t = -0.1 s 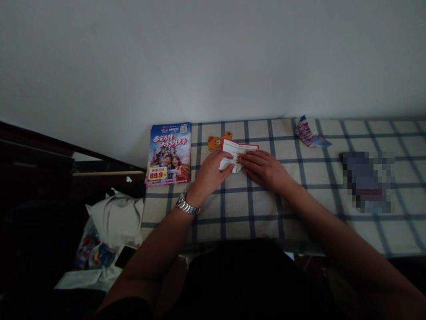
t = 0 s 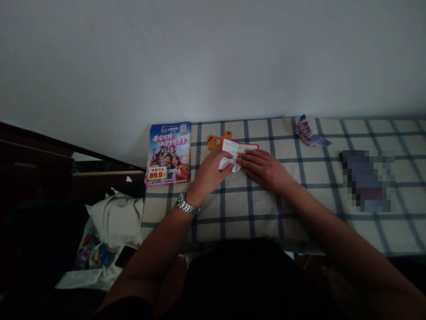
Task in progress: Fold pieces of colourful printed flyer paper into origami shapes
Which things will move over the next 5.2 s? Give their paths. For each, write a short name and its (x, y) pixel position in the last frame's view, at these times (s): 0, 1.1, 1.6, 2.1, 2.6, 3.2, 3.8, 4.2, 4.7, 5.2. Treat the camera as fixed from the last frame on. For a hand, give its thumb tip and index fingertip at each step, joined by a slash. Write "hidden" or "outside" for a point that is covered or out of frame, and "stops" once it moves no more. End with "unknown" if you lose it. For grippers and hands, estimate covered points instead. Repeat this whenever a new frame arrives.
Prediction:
left hand: (232, 165)/(233, 159) (231, 164)/(232, 159) (235, 171)/(234, 160) (235, 168)/(235, 158) (234, 183)/(240, 175) (233, 182)/(238, 174) (235, 184)/(242, 174) (236, 187)/(241, 174) (234, 184)/(237, 175) (239, 186)/(244, 174)

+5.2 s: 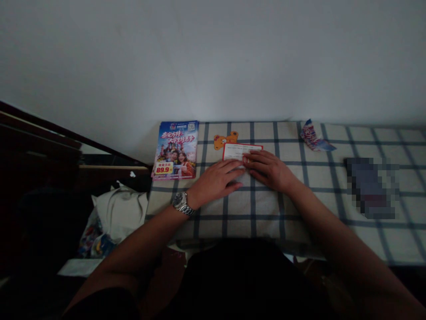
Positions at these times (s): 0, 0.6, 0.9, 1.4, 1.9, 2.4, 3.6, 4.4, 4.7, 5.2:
right hand: (251, 173)/(241, 165) (251, 173)/(242, 168) (251, 173)/(243, 168) (251, 175)/(244, 168) (253, 177)/(247, 172) (265, 162)/(258, 156) (268, 163)/(259, 152) (252, 184)/(243, 176) stops

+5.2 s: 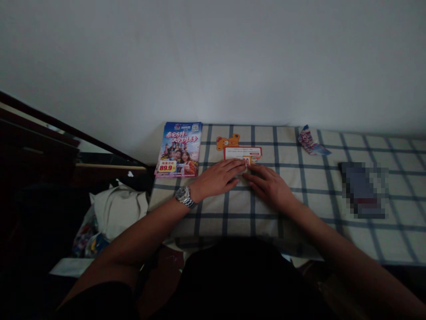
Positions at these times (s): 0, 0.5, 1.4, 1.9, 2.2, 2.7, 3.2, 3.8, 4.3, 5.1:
left hand: (239, 181)/(248, 168) (239, 178)/(249, 167) (237, 176)/(244, 171) (237, 175)/(243, 172) (235, 176)/(239, 171) (232, 175)/(236, 173) (239, 165)/(243, 155) (240, 160)/(245, 154) (240, 160)/(245, 152) (240, 174)/(244, 166)
right hand: (251, 184)/(244, 177) (251, 183)/(244, 176) (251, 174)/(243, 163) (250, 177)/(242, 169) (250, 178)/(244, 173) stops

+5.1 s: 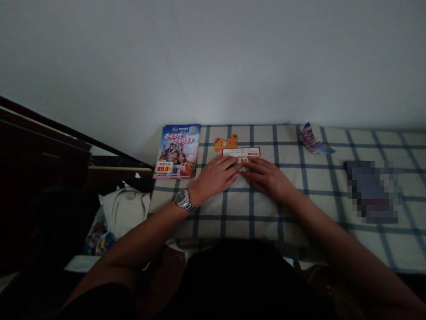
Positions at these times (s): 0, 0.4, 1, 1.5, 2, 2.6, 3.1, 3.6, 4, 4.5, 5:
left hand: (238, 176)/(243, 167) (239, 178)/(244, 169) (243, 180)/(249, 170) (243, 180)/(249, 170) (241, 181)/(249, 170) (242, 182)/(249, 169) (242, 183)/(249, 169) (241, 183)/(249, 169) (240, 185)/(248, 170) (238, 188)/(247, 176) (239, 189)/(247, 176)
right hand: (249, 180)/(241, 175) (251, 179)/(243, 173) (254, 174)/(247, 164) (254, 174)/(247, 164) (253, 173)/(246, 162) (255, 174)/(247, 166) stops

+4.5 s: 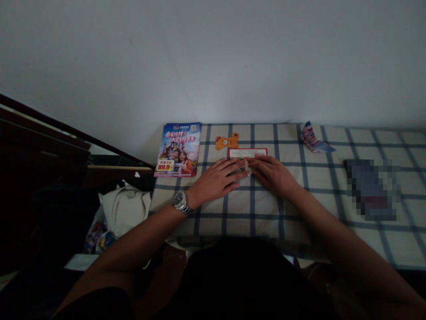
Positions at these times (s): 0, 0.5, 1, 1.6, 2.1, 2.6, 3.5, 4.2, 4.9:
left hand: (239, 186)/(248, 174) (240, 187)/(248, 174) (240, 188)/(250, 177) (239, 189)/(248, 176) (239, 187)/(246, 173) (233, 178)/(245, 171) (225, 169)/(235, 160) (224, 166)/(234, 157) (241, 177)/(248, 168)

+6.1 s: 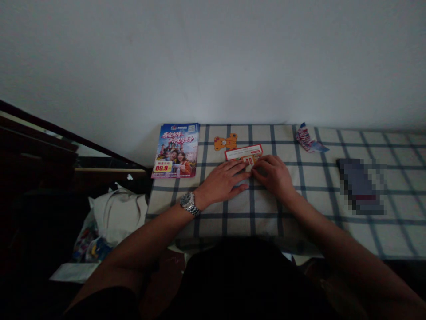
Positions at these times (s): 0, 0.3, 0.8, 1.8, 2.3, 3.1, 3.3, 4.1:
partly folded white flyer with red border: (245, 157) (245, 157) (245, 157) (242, 154) (250, 169) stops
left hand: (247, 188)/(251, 175) (247, 187)/(251, 175) (247, 187)/(252, 174) (253, 177)/(255, 164) (252, 179)/(253, 168) (250, 178)/(253, 167) stops
right hand: (254, 169)/(253, 169) (257, 162)/(256, 164) (264, 152)/(264, 155) (264, 164)/(259, 163) (257, 171)/(250, 162) (253, 153)/(252, 154) (253, 153)/(252, 154) (259, 172)/(255, 164)

